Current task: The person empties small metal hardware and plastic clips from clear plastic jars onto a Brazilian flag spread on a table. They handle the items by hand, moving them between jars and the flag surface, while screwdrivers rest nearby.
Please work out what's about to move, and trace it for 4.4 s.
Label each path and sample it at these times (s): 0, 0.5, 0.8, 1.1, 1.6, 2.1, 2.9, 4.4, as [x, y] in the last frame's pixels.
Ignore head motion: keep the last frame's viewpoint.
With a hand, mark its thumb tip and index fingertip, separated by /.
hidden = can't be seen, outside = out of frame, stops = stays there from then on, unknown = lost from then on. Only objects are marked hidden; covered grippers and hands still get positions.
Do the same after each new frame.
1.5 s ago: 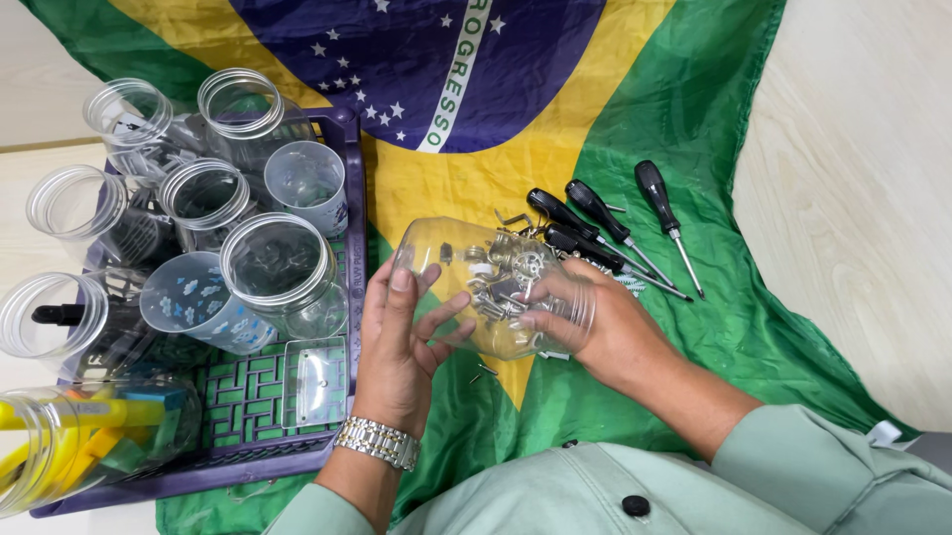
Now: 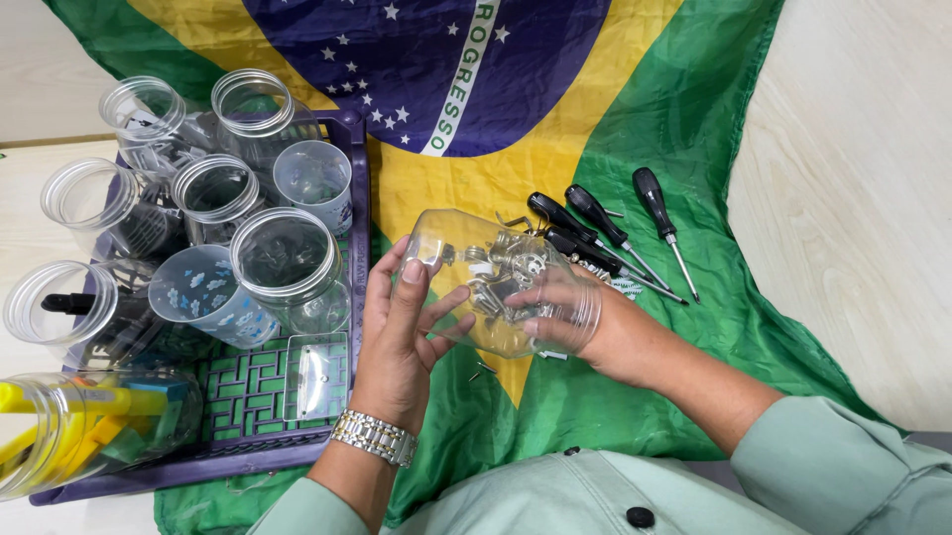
clear plastic hardware jar: [498, 284] [486, 284] [438, 276] [444, 282] [501, 300] [487, 291] [488, 299] [468, 301]
small metal screws: hidden [492, 301] [447, 295] [457, 300] [502, 327] [499, 333] [492, 324] hidden
left hand: [411, 266]/[411, 242] [383, 272]/[403, 252] [340, 269]/[360, 259] [343, 278]/[362, 261] [417, 291]/[400, 259] [389, 279]/[397, 261] [421, 302]/[392, 247] [365, 292]/[411, 284]
right hand: [528, 329]/[511, 306] [531, 305]/[532, 309] [583, 264]/[571, 282] [545, 303]/[532, 292] [519, 339]/[503, 321] [522, 317]/[526, 328] [516, 345]/[502, 316] [550, 320]/[529, 297]

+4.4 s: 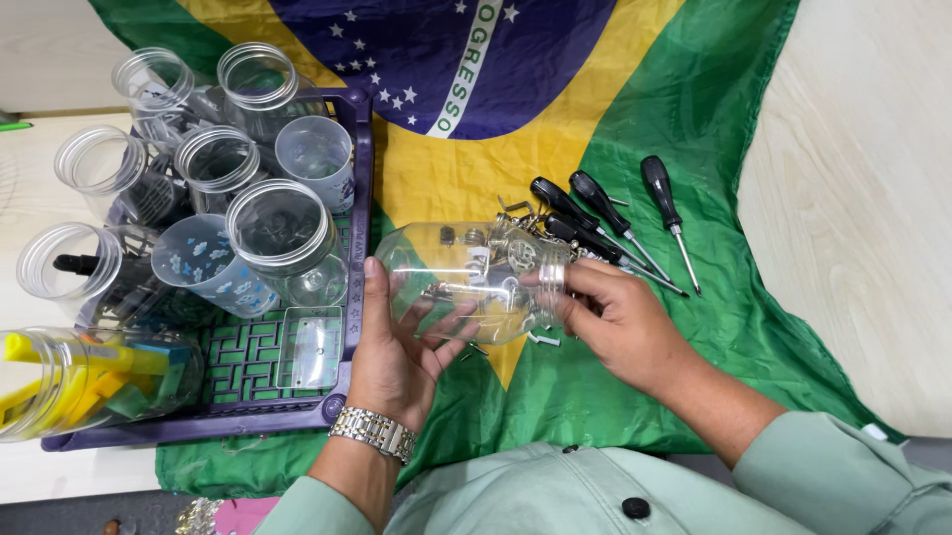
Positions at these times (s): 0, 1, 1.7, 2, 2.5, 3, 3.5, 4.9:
clear plastic hardware jar: [470, 282] [517, 298] [498, 270] [487, 268] [498, 258] [490, 254] [449, 245] [498, 257]
left hand: [369, 266]/[418, 265] [436, 277]/[432, 260] [436, 247]/[409, 228] [411, 238]/[400, 232] [424, 232]/[410, 222] [405, 226]/[409, 227] [358, 222]/[372, 226] [407, 223]/[419, 228]
right hand: [550, 305]/[531, 282] [566, 345]/[542, 281] [532, 318]/[506, 279] [517, 310]/[517, 304] [536, 293]/[515, 235] [531, 295]/[532, 286] [579, 226]/[585, 262] [537, 283]/[526, 280]

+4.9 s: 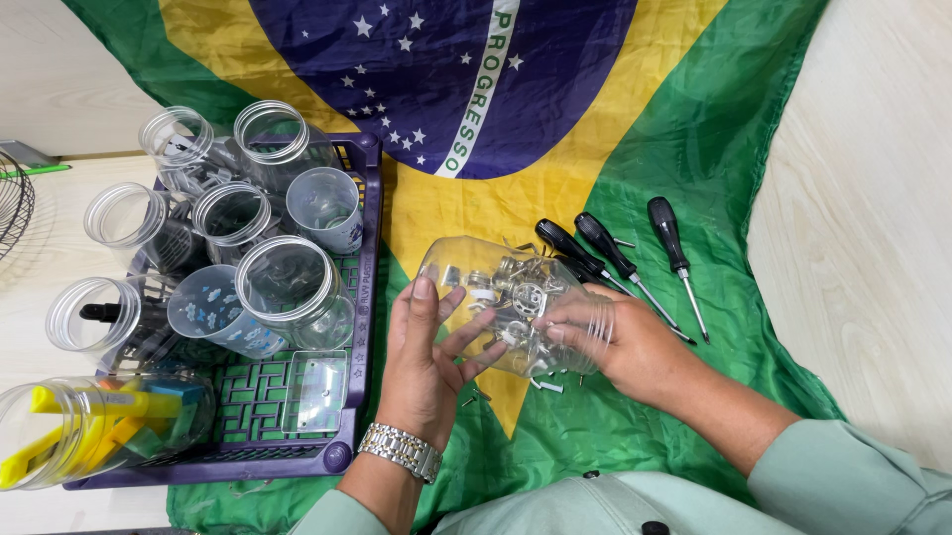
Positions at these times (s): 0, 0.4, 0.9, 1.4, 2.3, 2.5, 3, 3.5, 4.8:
clear plastic hardware jar: [512, 308] [468, 292] [491, 294] [530, 288] [475, 289] [493, 288] [499, 291] [534, 297] [111, 441]
left hand: [419, 283]/[435, 276] [383, 275]/[396, 268] [404, 275]/[417, 269] [488, 277]/[457, 226] [386, 272]/[400, 265] [445, 274]/[416, 247] [476, 279]/[430, 230] [548, 326]/[471, 234] [224, 406]/[40, 438]
right hand: [551, 334]/[540, 328] [586, 301]/[581, 303] [569, 315]/[554, 304] [545, 338]/[521, 295] [600, 273]/[595, 291] [579, 304]/[570, 311] [587, 330]/[553, 316] [595, 336]/[578, 324] [518, 384]/[494, 369]

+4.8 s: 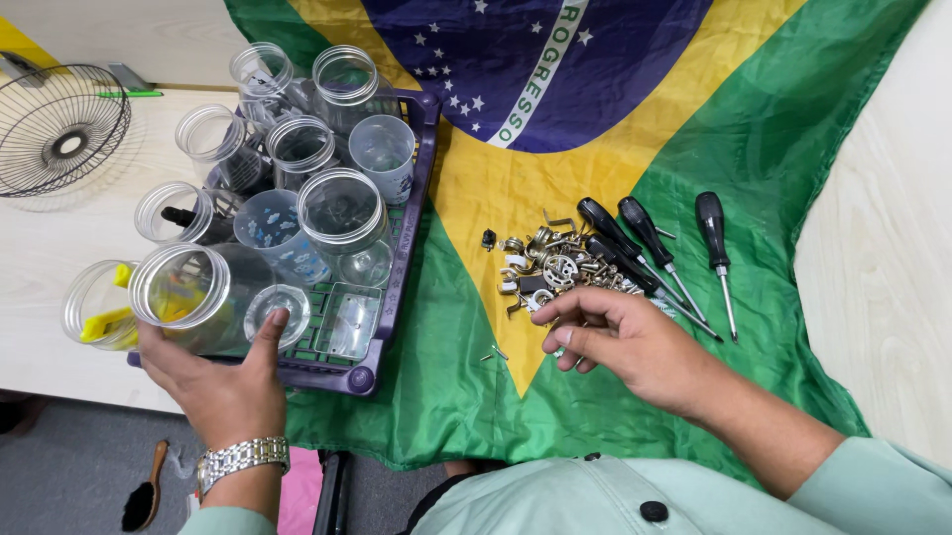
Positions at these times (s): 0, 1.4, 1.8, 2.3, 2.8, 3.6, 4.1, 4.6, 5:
clear plastic hardware jar: [223, 300] [260, 307] stops
clear plastic stationery jar: [113, 306] [104, 319] [57, 301] [437, 229] [564, 267] [576, 290] [570, 304] [590, 303] [594, 312]
slim yellow highlighter: hidden hidden hidden hidden [597, 260] [624, 280] [688, 229] [698, 186] [698, 186]
yellow highlighter with white label: hidden hidden hidden hidden hidden hidden [583, 269] [600, 269] [611, 274]
yellow highlighter with black label: hidden hidden hidden hidden hidden hidden [585, 290] [601, 289] [610, 293]
orange-yellow plastic corner piece: hidden hidden hidden [418, 272] [542, 295] [554, 320] [551, 335] [566, 331] [580, 336]
left hand: [289, 318]/[144, 311] [146, 320]/[67, 331] [33, 278]/[51, 279] [464, 308]/[372, 178] [560, 343]/[535, 213] [565, 367]/[552, 244] [566, 378]/[535, 255] [583, 377]/[556, 257] [592, 381]/[575, 265]
right hand: [558, 337]/[536, 323] [583, 326]/[564, 313] [579, 335]/[559, 323] [593, 320]/[570, 307] [643, 264]/[615, 241] [652, 280]/[627, 286] [742, 240]/[727, 234] [651, 293]/[641, 294] [622, 323]/[581, 284]

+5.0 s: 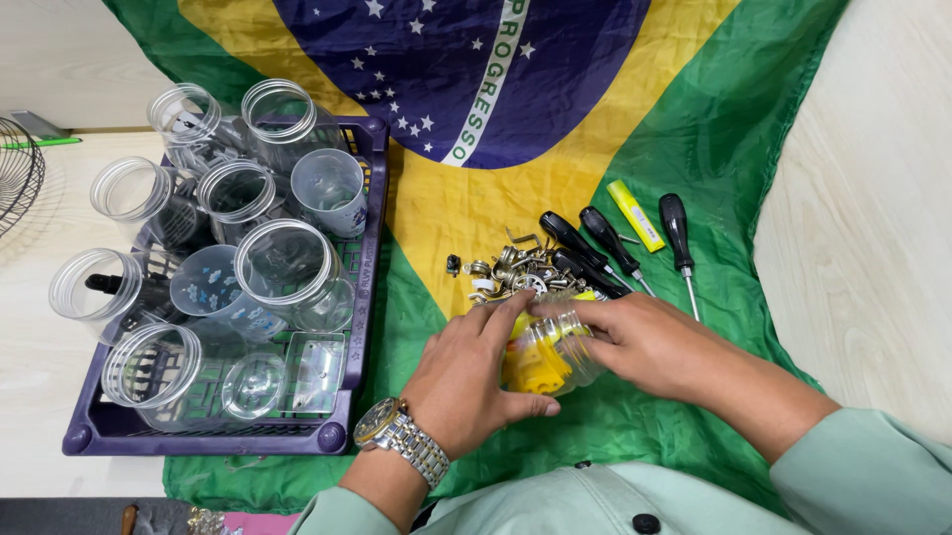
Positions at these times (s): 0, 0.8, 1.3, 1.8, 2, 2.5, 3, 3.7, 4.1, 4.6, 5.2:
clear plastic stationery jar: [544, 348] [553, 343] [546, 341] [554, 348] [552, 348] [532, 341] [540, 338] [558, 348] [545, 324] [498, 288] [525, 295]
yellow highlighter with white label: [558, 306] [645, 277] [645, 221] [637, 233] stops
yellow highlighter with black label: [554, 333] [573, 343] [564, 339] [582, 340] [582, 342] [627, 295] [643, 203] stops
orange-yellow plastic corner piece: [537, 367] [544, 368] [538, 365] [545, 370] [544, 371] [521, 362] [529, 357] [556, 373] [570, 318] [650, 265] [646, 262]
mint green plastic corner piece: hidden hidden hidden hidden hidden hidden hidden hidden hidden [461, 326] [462, 302]
left hand: [554, 414]/[526, 292] [561, 418]/[530, 290] [553, 414]/[517, 291] [558, 421]/[539, 291] [559, 421]/[537, 293] [538, 411]/[501, 290] [549, 407]/[507, 288] [567, 423]/[550, 291] [553, 398]/[522, 272] [524, 352]/[452, 243] [546, 363]/[484, 248]
right hand: [582, 345]/[536, 306] [631, 259]/[636, 247] [657, 277]/[645, 261] [599, 355]/[586, 331] [597, 360]/[582, 330] [647, 295]/[647, 293] [657, 279]/[643, 263] [568, 372]/[550, 332] [593, 329]/[589, 306] [661, 271]/[641, 276] [649, 288]/[642, 262]

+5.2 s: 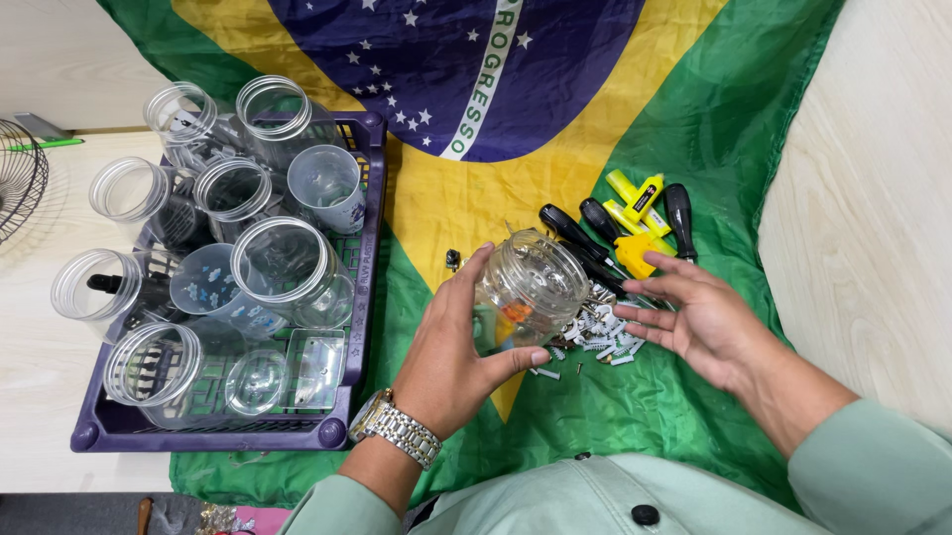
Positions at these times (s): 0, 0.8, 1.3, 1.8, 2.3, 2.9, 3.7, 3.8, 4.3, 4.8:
clear plastic stationery jar: [524, 293] [527, 297] [543, 317] [533, 321] [506, 323] [529, 317] [558, 333] [558, 333] [553, 329] [551, 327]
mint green plastic corner piece: [457, 300] [456, 265] [489, 289] [557, 343] [632, 277] [607, 277] stops
left hand: [545, 361]/[482, 246] [526, 334]/[584, 276] [543, 352]/[605, 283] [542, 373]/[571, 276] [513, 385]/[493, 271] [537, 387]/[521, 266] [575, 353]/[634, 309] [571, 357]/[630, 305] [563, 355]/[622, 305] [560, 365]/[622, 295]
right hand: [652, 284]/[645, 259] [549, 332]/[543, 283] [566, 324]/[549, 307] [579, 323]/[559, 310] [657, 266]/[633, 275] [603, 316]/[588, 316] [583, 343]/[562, 322] [581, 340]/[562, 320] [583, 342]/[559, 316] [574, 330]/[557, 297]

